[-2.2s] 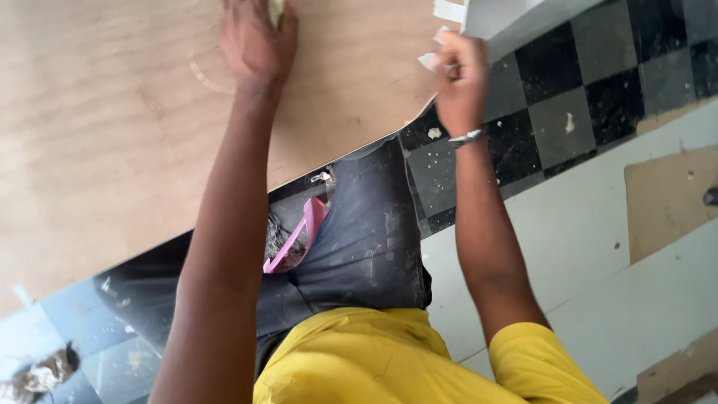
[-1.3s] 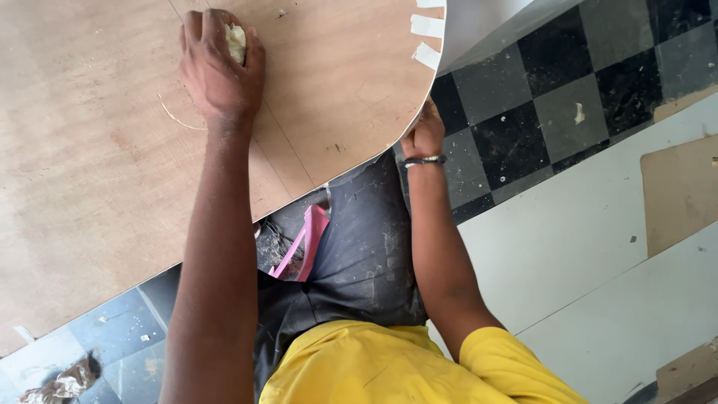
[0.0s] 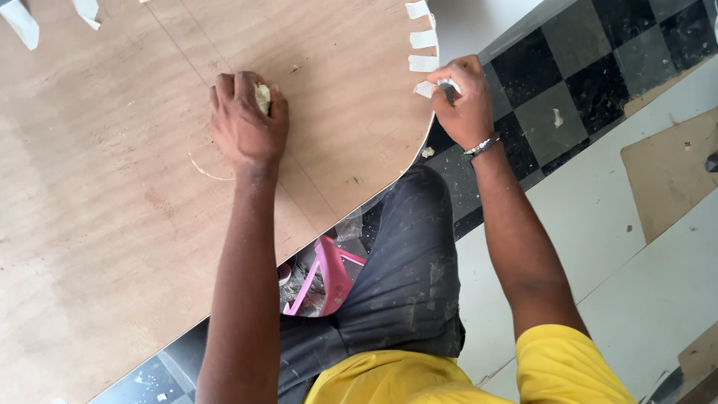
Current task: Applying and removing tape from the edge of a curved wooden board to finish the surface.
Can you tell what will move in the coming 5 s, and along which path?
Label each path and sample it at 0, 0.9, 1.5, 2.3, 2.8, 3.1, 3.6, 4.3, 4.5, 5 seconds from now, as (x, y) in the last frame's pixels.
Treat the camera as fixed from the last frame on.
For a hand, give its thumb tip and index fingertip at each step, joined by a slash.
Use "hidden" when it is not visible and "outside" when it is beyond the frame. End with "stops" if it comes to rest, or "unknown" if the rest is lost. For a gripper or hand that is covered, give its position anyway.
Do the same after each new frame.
crumpled wad of masking tape: (261, 98) (258, 100) (251, 105) (252, 109) (254, 111) (256, 115) (257, 117) (256, 112) stops
strip of white masking tape: (423, 64) (423, 64) (423, 64) (405, 79) (406, 80) (406, 82) (413, 84) (416, 82) (426, 81) (454, 80)
left hand: (274, 90)/(260, 85) (271, 93)/(258, 90) (263, 97)/(252, 94) (260, 102)/(249, 99) (263, 103)/(252, 101) stops
right hand: (437, 89)/(430, 77) (424, 108)/(417, 102) (438, 73)/(437, 58) (407, 78)/(410, 69) (406, 84)/(405, 71) (407, 84)/(407, 75) (431, 65)/(433, 64) (421, 75)/(416, 77) (435, 69)/(431, 67) (475, 90)/(446, 79)

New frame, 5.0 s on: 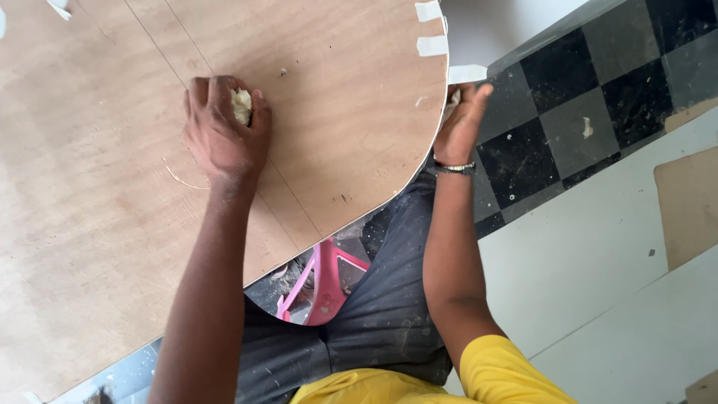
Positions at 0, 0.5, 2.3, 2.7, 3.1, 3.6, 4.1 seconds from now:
crumpled wad of masking tape: (240, 105) (243, 105) (241, 112) (243, 113) (234, 117) (281, 188) (298, 286)
strip of white masking tape: (432, 46) (432, 46) hidden (450, 120) (456, 197) hidden hidden
long strip of clear tape: hidden hidden hidden hidden (424, 177) (362, 234) (313, 325)
left hand: (254, 97)/(241, 94) (258, 94)/(245, 91) (254, 106)/(239, 100) (254, 105)/(241, 106) (245, 108)/(229, 105) (300, 187)/(292, 177) (316, 287)/(303, 269)
right hand: (489, 89)/(458, 71) (456, 75)/(438, 72) (437, 84)/(435, 82) (437, 107)/(437, 102) (453, 173)/(442, 174) (355, 296)/(341, 293) (332, 342)/(320, 340)

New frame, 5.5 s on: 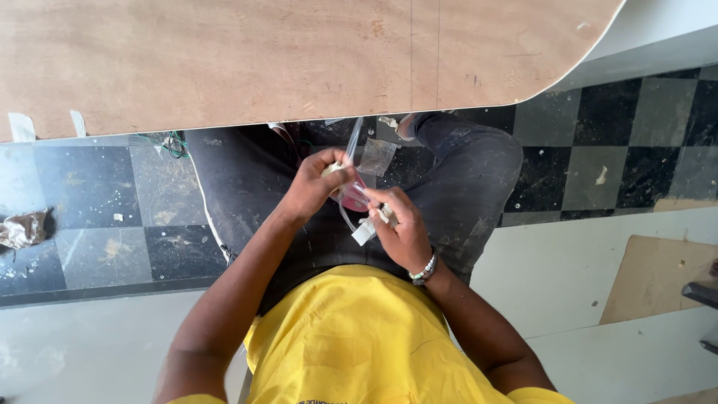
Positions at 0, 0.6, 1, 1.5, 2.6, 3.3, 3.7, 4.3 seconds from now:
crumpled wad of masking tape: (333, 171) (342, 234) (362, 226) (409, 205) (359, 226) (479, 198) (521, 172) outside
long strip of clear tape: (352, 180) (350, 215) hidden hidden hidden hidden hidden hidden
left hand: (352, 174)/(352, 169) (362, 243)/(358, 231) (349, 231)/(355, 179) (274, 166)/(275, 156) (359, 231)/(372, 213) (440, 229)/(457, 197) (347, 139)/(354, 129) outside
right hand: (369, 209)/(366, 191) (360, 217)/(349, 191) (348, 229)/(341, 205) (421, 181)/(409, 187) (377, 253)/(374, 202) (509, 179)/(489, 185) (537, 152)/(546, 138) outside

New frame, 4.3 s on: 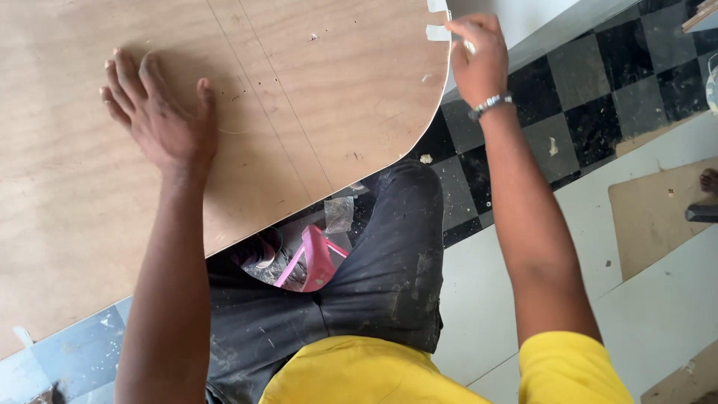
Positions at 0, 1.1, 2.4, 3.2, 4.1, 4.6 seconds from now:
strip of white masking tape: (438, 33) (433, 37) (434, 41) (463, 29) (460, 35) (463, 28)
left hand: (207, 82)/(147, 55) (208, 83)/(160, 56) (208, 84)/(159, 57) (208, 80)/(158, 53) (212, 80)/(161, 53) (211, 84)/(162, 57)
right hand: (457, 47)/(452, 25) (439, 39)/(435, 30) (439, 33)/(445, 35) (448, 26)/(446, 53) (451, 32)/(435, 45) (451, 20)/(440, 43)

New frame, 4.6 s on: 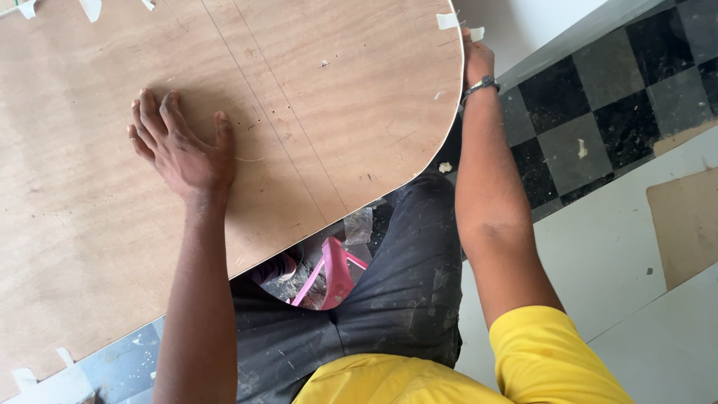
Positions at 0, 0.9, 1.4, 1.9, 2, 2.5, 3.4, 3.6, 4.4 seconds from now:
crumpled wad of masking tape: hidden (476, 135) (460, 32) hidden hidden hidden hidden hidden (461, 172)
strip of white masking tape: (447, 20) (447, 20) (447, 20) (438, 36) (437, 36) (459, 26) (461, 30) (470, 24) hidden
left hand: (218, 117)/(171, 95) (211, 121)/(163, 97) (212, 124)/(166, 103) (216, 126)/(167, 104) (217, 126)/(169, 103) (218, 123)/(169, 100) (220, 123)/(172, 100) (220, 123)/(172, 100) (224, 130)/(175, 109)
right hand: (464, 26)/(453, 49) (485, 110)/(488, 112) (454, 31)/(447, 26) (448, 36)/(441, 24) (449, 35)/(440, 22) (462, 29)/(470, 11) (457, 30)/(455, 25) (470, 19)/(465, 20) (473, 154)/(465, 155)

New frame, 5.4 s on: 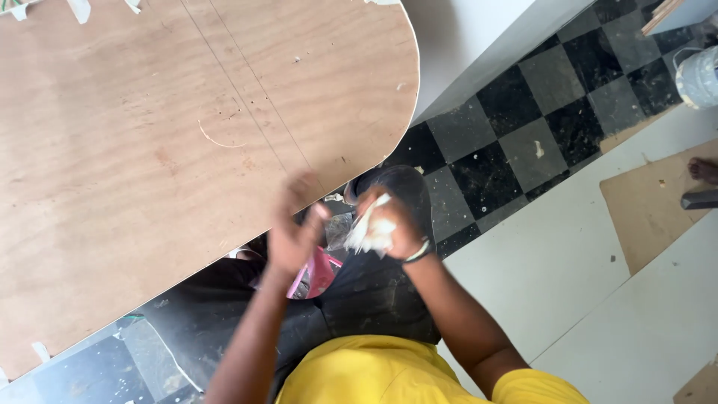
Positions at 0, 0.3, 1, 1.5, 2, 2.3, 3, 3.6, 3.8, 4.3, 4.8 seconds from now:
crumpled wad of masking tape: (371, 229) (333, 251) (334, 245) (339, 256) (328, 267) (331, 220) outside outside outside outside outside
strip of white masking tape: (401, 4) (401, 4) (401, 4) (401, 4) (401, 4) (401, 4) (401, 4) outside outside outside outside
left hand: (320, 204)/(301, 172) (357, 259)/(340, 231) (344, 245)/(337, 243) (362, 269)/(341, 242) (353, 266)/(345, 256) (344, 204)/(335, 213) outside outside outside outside outside
right hand: (377, 210)/(371, 204) (337, 247)/(320, 246) (348, 234)/(334, 241) (353, 249)/(336, 239) (343, 260)/(322, 248) (355, 232)/(333, 219) (413, 2)/outside outside outside outside outside

